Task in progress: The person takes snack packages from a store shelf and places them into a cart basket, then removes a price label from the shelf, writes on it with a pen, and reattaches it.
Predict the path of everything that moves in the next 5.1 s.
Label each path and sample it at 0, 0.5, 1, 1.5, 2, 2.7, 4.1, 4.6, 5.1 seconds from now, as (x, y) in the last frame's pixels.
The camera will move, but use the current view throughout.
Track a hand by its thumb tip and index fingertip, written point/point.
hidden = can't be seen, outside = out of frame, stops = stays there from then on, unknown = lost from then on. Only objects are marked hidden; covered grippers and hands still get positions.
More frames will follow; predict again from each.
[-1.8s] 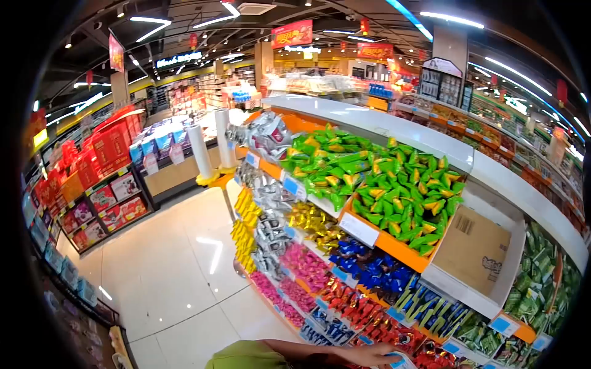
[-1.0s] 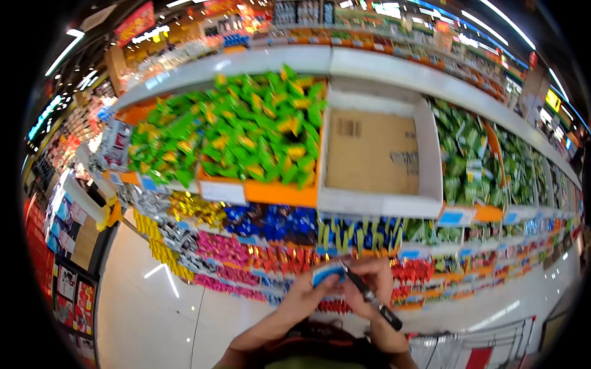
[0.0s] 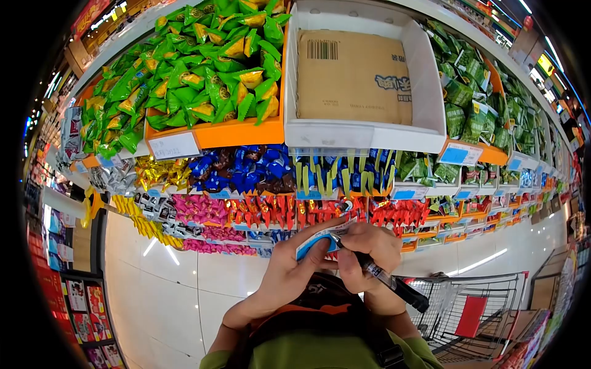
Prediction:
blue and white price label: (322, 238) (324, 241) (325, 240) (324, 239) (324, 239) (354, 215) (367, 150) (347, 121) (333, 146)
black marker pen: (388, 280) (387, 285) (392, 283) (388, 285) (393, 281) (418, 246) (416, 211) (410, 183) (400, 185)
left hand: (326, 241)/(337, 219) (327, 245)/(339, 223) (328, 244)/(340, 222) (328, 243)/(339, 221) (329, 243)/(340, 221) (320, 220)/(323, 187) (321, 166)/(330, 141) (326, 196)/(331, 161) (321, 195)/(329, 168)
right hand: (342, 250)/(345, 241) (340, 253)/(345, 245) (344, 252)/(348, 243) (342, 251)/(347, 243) (346, 248)/(351, 243) (395, 208)/(401, 208) (404, 160)/(404, 161) (387, 130)/(393, 122) (383, 157)/(373, 134)

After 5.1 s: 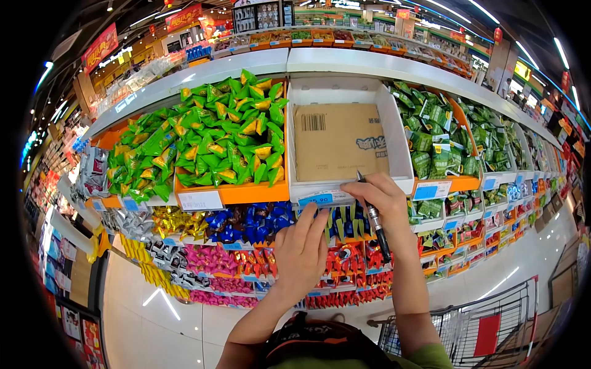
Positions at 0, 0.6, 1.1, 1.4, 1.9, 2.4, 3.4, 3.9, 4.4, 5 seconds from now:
black marker pen: (375, 220) (379, 215) (384, 216) (385, 214) (384, 214) (374, 231) (351, 322) (340, 324) (369, 308) (428, 294)
left hand: (319, 235)/(323, 213) (309, 245)/(312, 220) (306, 246)/(314, 222) (307, 247)/(314, 220) (304, 239)/(312, 213) (305, 230)/(307, 205) (202, 235)/(189, 210) (176, 228)/(153, 203) (328, 310)/(324, 286) (415, 327)/(425, 319)
right hand: (361, 202)/(351, 186) (366, 203)/(347, 188) (368, 197)/(347, 187) (368, 200)/(347, 187) (368, 198)/(347, 186) (360, 200)/(343, 189) (329, 295)/(327, 287) (324, 301)/(322, 292) (368, 280)/(370, 274) (427, 284)/(430, 276)

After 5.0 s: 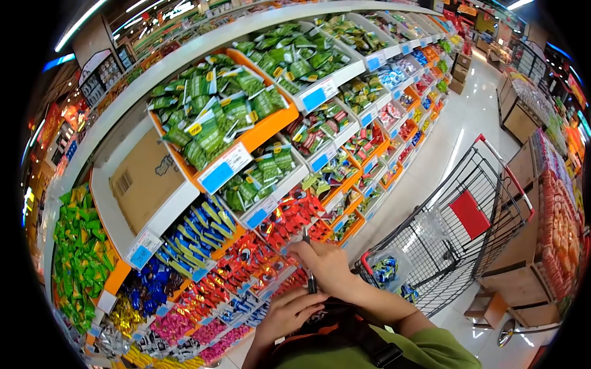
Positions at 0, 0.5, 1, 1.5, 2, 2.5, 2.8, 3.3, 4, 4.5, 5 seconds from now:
black marker pen: (309, 268) (317, 271) (350, 285) hidden hidden hidden hidden hidden hidden hidden hidden
blue and green snack packet: hidden hidden hidden hidden hidden hidden hidden hidden hidden (205, 214) (223, 262)
left hand: (321, 307)/(323, 296) (317, 312)/(320, 302) (331, 316)/(341, 310) (323, 302)/(324, 298) (331, 299)/(332, 298) (349, 311)/(348, 309) (346, 295)/(348, 293) (198, 243)/(192, 229) (207, 235)/(178, 218) (207, 234)/(179, 218) (222, 278)/(200, 251)
right hand: (302, 258)/(295, 249) (322, 282)/(302, 254) (347, 285)/(357, 254) (331, 319)/(320, 314) (316, 312)/(310, 309) (331, 318)/(327, 312) (331, 310)/(324, 304) (270, 289)/(260, 277) (197, 227)/(194, 200) (201, 220)/(199, 202) (234, 288)/(226, 254)

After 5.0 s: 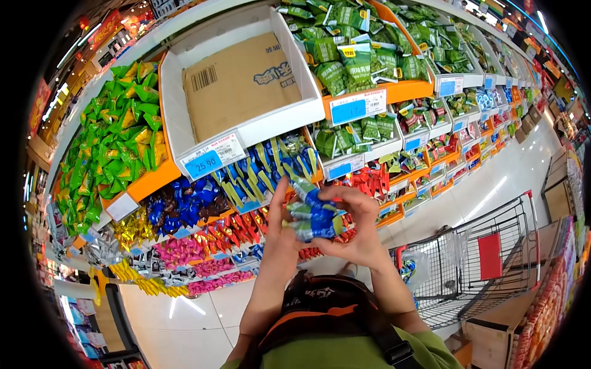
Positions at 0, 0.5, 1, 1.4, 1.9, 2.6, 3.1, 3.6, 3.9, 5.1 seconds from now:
blue and green snack packet: (316, 205) (331, 217) (328, 223) (332, 225) (334, 220) (336, 222) (349, 221) (417, 296) hidden hidden
blue and green snack packet: (312, 218) (312, 241) (312, 248) (281, 240) (271, 241) (280, 244) (304, 240) (338, 235) (362, 237) (347, 241)
blue and green snack packet: (312, 232) (317, 255) (318, 261) (289, 257) (279, 258) (287, 261) (310, 257) (331, 254) (354, 254) (338, 272)
left hand: (306, 222)/(284, 183) (313, 235)/(302, 208) (312, 241)/(298, 208) (282, 237)/(276, 213) (271, 238)/(268, 222) (280, 242)/(278, 227) (305, 238)/(304, 223) (324, 234)/(335, 215) (349, 231)/(360, 221) (341, 263)/(319, 212)
right hand: (318, 238)/(333, 197) (342, 216)/(337, 200) (338, 225)/(340, 203) (334, 240)/(346, 192) (329, 236)/(358, 203) (332, 237)/(363, 212) (345, 236)/(374, 214) (424, 296)/(426, 290) (405, 321)/(403, 313) (362, 233)/(359, 228)

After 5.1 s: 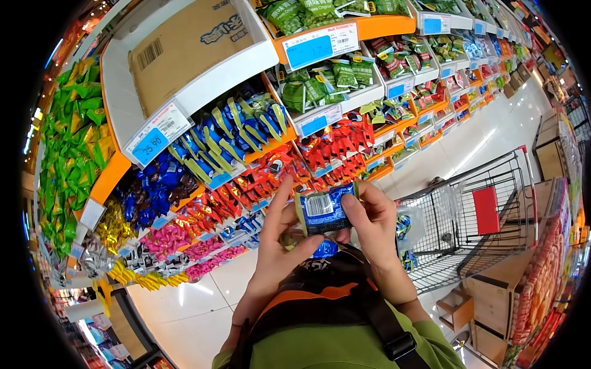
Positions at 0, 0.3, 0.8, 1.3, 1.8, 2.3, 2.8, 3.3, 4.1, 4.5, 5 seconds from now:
blue and green snack packet: (326, 209) (316, 210) (336, 193) (346, 193) (418, 265) hidden hidden hidden hidden hidden hidden
blue and green snack packet: (319, 248) (304, 238) (312, 238) (323, 239) (324, 209) (333, 209) (338, 207) (337, 210) (345, 212) (367, 205) (374, 205)
left hand: (321, 237)/(288, 178) (297, 222)/(271, 182) (312, 228)/(305, 194) (321, 227)/(313, 190) (297, 204)/(320, 189) (310, 199)/(336, 188) (322, 215)/(328, 194) (326, 233)/(325, 213) (337, 230)/(332, 203) (304, 205)/(303, 175) (255, 114)/(237, 94)
right hand: (343, 199)/(339, 192) (329, 225)/(330, 193) (330, 212)/(332, 190) (342, 211)/(345, 187) (416, 263)/(422, 260) (418, 247)/(419, 245) (334, 231)/(361, 178) (342, 232)/(348, 197) (353, 232)/(355, 198) (365, 227)/(382, 194) (387, 227)/(392, 224)

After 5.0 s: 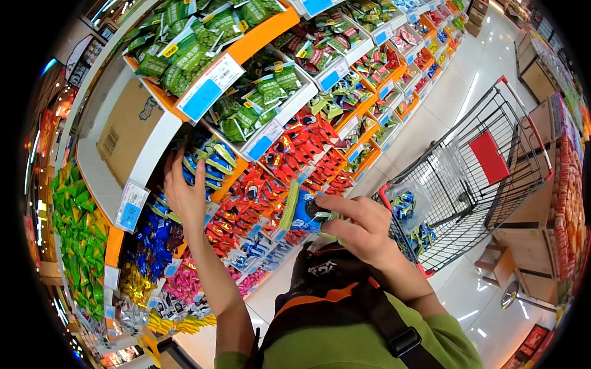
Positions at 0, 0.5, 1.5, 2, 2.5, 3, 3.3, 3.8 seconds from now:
blue and green snack packet: (307, 209) (336, 224) (419, 201) (429, 240) hidden hidden hidden hidden
left hand: (199, 161)/(180, 150) (199, 159)/(186, 152) (192, 159)/(181, 151) (183, 157)/(162, 162) (181, 158)/(159, 163) (180, 159)/(156, 166) (174, 160)/(154, 166) unknown
right hand: (333, 225)/(328, 222) (358, 230)/(359, 227) (428, 213)/(431, 209) (424, 246)/(424, 246) (418, 228)/(418, 223) (426, 233)/(426, 234) (424, 228)/(422, 222) (414, 218)/(421, 214)

